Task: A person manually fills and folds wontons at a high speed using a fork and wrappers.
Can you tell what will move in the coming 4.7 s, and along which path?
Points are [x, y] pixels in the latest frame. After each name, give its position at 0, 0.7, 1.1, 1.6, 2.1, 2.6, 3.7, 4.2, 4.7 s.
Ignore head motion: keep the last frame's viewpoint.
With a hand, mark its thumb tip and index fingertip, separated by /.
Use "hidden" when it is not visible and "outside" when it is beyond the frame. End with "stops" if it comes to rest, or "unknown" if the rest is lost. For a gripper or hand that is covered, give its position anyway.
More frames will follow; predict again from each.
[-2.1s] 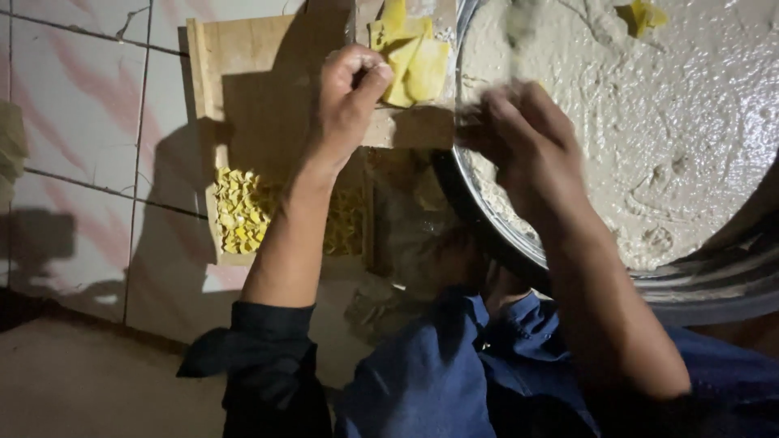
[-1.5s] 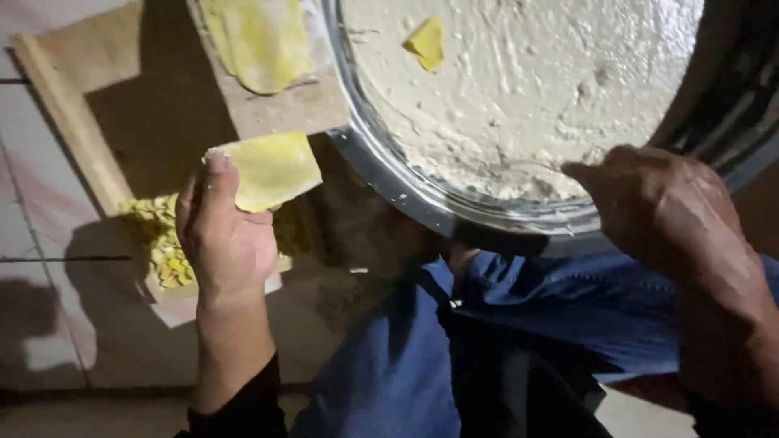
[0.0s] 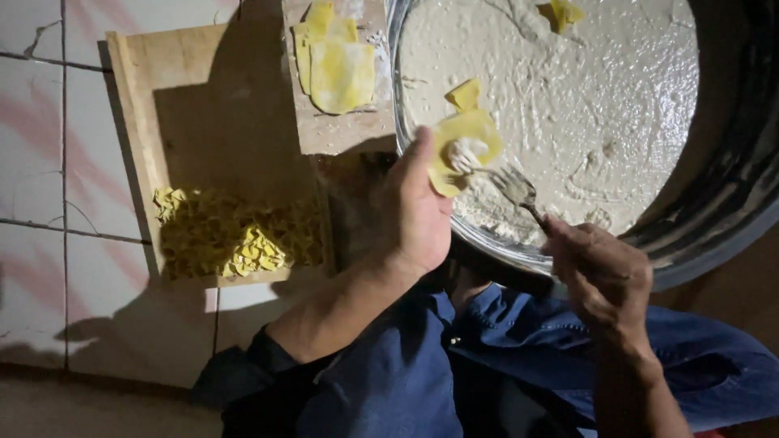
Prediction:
metal fork: [531, 207] [549, 211] [579, 208] [500, 220] [551, 212] [555, 210] [565, 214] [523, 221] [594, 231]
yellow wonton wrapper: [464, 151] [496, 207] [478, 191] [467, 164] [460, 161] [496, 207] [478, 185] [477, 194] [494, 208]
left hand: [421, 136]/[461, 129] [480, 170]/[495, 195] [455, 160]/[475, 183] [431, 143]/[459, 125] [425, 149]/[455, 138] [485, 179]/[462, 216] [442, 157]/[475, 160] [444, 167]/[479, 165] [470, 176]/[500, 184]
right hand: [546, 246]/[546, 222] [593, 222]/[576, 217] [614, 227]/[599, 217] [523, 249]/[514, 234] [582, 243]/[569, 228] [606, 223]/[587, 217] [570, 243]/[572, 226] [546, 248]/[551, 230] [539, 237]/[556, 217]

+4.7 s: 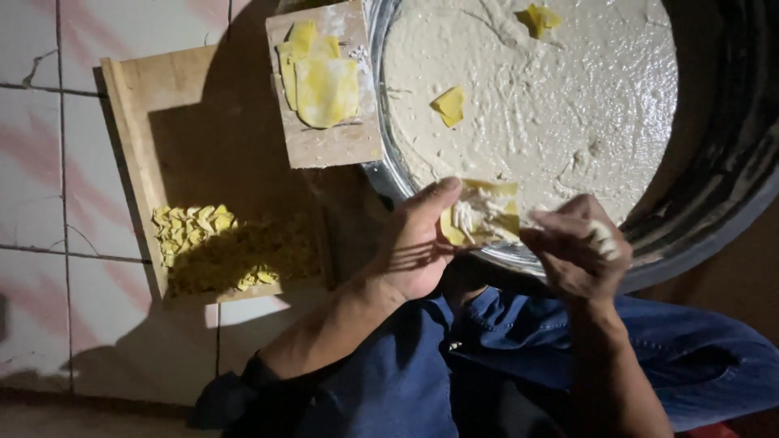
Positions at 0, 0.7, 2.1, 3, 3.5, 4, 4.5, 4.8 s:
metal fork: [582, 231] [590, 231] [579, 229] [552, 199] [469, 182] [522, 185] [577, 227] [577, 225]
yellow wonton wrapper: [481, 213] [493, 228] [507, 232] [484, 242] [432, 247] [374, 217] hidden hidden
left hand: [457, 183]/[486, 189] [481, 194]/[503, 199] [496, 246]/[490, 196] [475, 248]/[479, 220] [429, 237]/[438, 238] [360, 225]/[354, 217] [235, 197]/[231, 206] [231, 217]/[239, 208]
right hand: [529, 239]/[544, 219] [533, 244]/[542, 234] [528, 242]/[533, 235] [497, 242]/[536, 204] [453, 234]/[478, 190] [478, 231]/[494, 229] [549, 223]/[558, 228] [546, 225]/[552, 223]

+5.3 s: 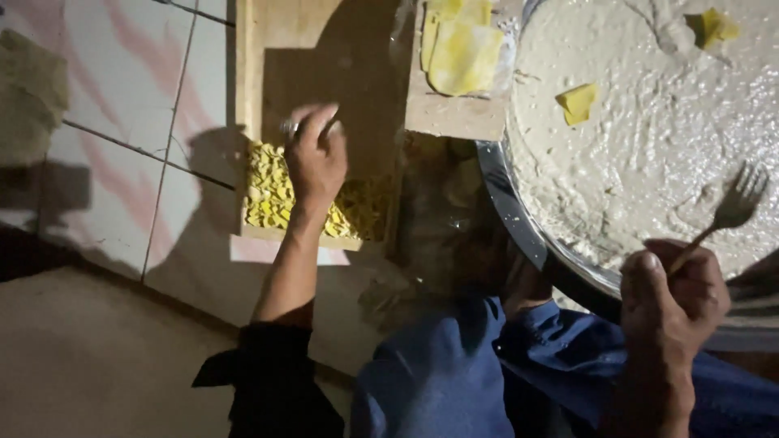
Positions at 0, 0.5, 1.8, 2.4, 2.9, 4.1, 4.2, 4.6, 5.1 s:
metal fork: [708, 231] [699, 233] [611, 276] [616, 223] [606, 229] [672, 246] [658, 248] [631, 236] [657, 232]
yellow wonton wrapper: [465, 58] [482, 52] [536, 162] [594, 170] [599, 167] [585, 181] [588, 179] [580, 175] [604, 218]
left hand: [335, 130]/[338, 112] [461, 71]/[461, 75] [509, 136]/[525, 143] [548, 138]/[580, 140] [559, 147]/[583, 152] [562, 154]/[582, 172] [564, 152]/[590, 161] [549, 145]/[575, 153] [606, 190]/[572, 217]
right hand: [647, 252]/[649, 256] [645, 254]/[649, 251] [647, 286]/[623, 272] [627, 259]/[640, 237] [642, 277]/[625, 246] [703, 281]/[690, 266] [695, 281]/[684, 264] [661, 268]/[655, 253] [712, 256]/[691, 246]

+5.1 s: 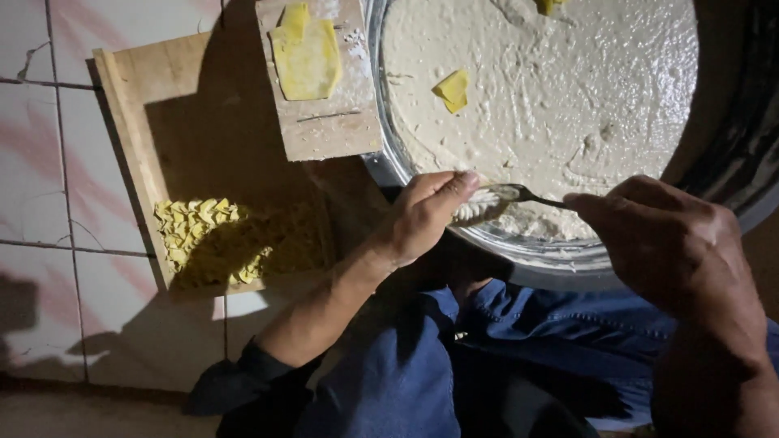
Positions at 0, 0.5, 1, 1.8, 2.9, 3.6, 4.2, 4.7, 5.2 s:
metal fork: [538, 200] [546, 207] [561, 212] [640, 221] [590, 199] [571, 183] [570, 184] [592, 214] [588, 202]
yellow wonton wrapper: [480, 203] [474, 193] [488, 193] [528, 223] [493, 220] [454, 209] [382, 213] hidden hidden
left hand: [476, 176]/[457, 208] [452, 158]/[440, 191] [458, 165]/[482, 173] [491, 240]/[490, 211] [486, 223]/[484, 212] [450, 217]/[448, 199] [356, 225]/[360, 211] [250, 190]/[245, 201] [252, 214]/[256, 204]
right hand: [587, 209]/[566, 206] [588, 229]/[577, 222] [529, 229]/[543, 212] [560, 242]/[573, 229] [503, 229]/[549, 173] [501, 225]/[515, 210] [518, 228]/[538, 227] [558, 223]/[575, 217] [549, 221]/[560, 223]

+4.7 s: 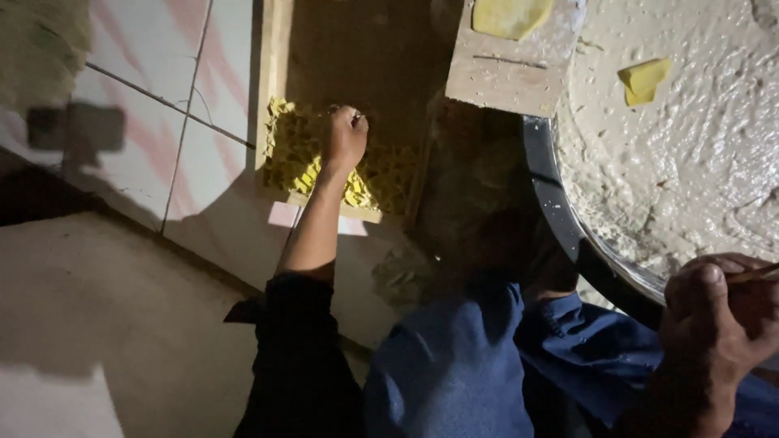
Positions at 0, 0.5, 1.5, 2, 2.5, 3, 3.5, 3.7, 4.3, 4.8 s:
metal fork: [757, 274] [769, 260] [748, 237] [644, 52] outside [728, 99] [692, 281] [690, 277] [705, 262] [725, 220]
yellow wonton wrapper: [511, 15] [511, 15] [541, 14] [541, 23] [515, 13] [484, 33] [600, 120] [613, 127] [625, 156] [665, 134]
left hand: [361, 119]/[354, 128] [353, 143]/[360, 135] [502, 44]/[475, 64] [524, 46]/[526, 44] [486, 17]/[485, 18] [452, 24]/[449, 5] [577, 89]/[579, 89] [588, 86]/[600, 93] [599, 126]/[625, 136] [625, 109]/[672, 102]
right hand: [705, 268]/[731, 270] [702, 263]/[713, 269] [680, 259]/[682, 264] [595, 101]/[591, 112] [562, 38]/[567, 56] [720, 166]/[719, 123] [738, 327]/[703, 299] [742, 318]/[706, 295] [740, 311]/[723, 279] [727, 277]/[744, 240]

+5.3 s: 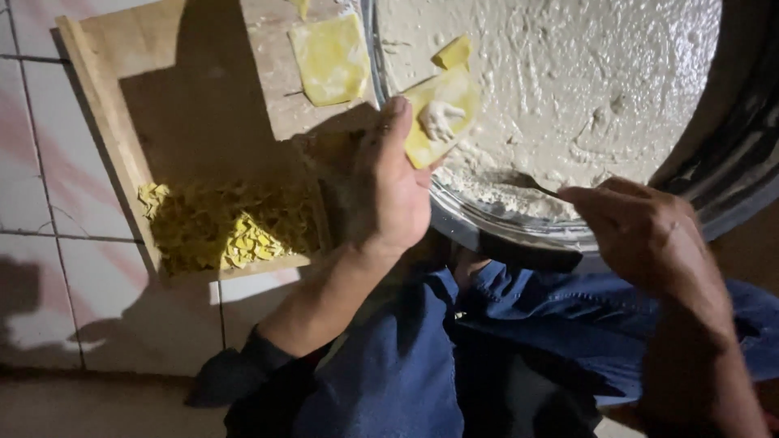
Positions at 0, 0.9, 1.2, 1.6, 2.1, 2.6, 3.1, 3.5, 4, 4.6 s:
metal fork: [542, 189] [543, 177] [560, 177] [546, 171] [521, 176] [513, 160] [545, 185] [490, 186] [551, 201] [561, 200]
yellow wonton wrapper: [438, 117] [476, 148] [450, 131] [483, 163] [459, 138] [469, 137] [436, 101] [460, 114] [452, 128] [451, 137]
left hand: [400, 108]/[443, 87] [437, 121]/[474, 112] [409, 116]/[458, 98] [460, 141]/[483, 155] [424, 126]/[457, 125] [424, 117]/[447, 107] [392, 96]/[410, 70] [413, 123]/[433, 119] [419, 116]/[442, 101] [417, 126]/[445, 112]
right hand: [581, 210]/[559, 192] [563, 211]/[564, 192] [578, 210]/[578, 193] [591, 187]/[577, 180] [557, 212]/[551, 194] [537, 205]/[536, 191] [563, 228]/[557, 204] [517, 228]/[506, 204] [617, 235]/[577, 212] [604, 225]/[589, 213]

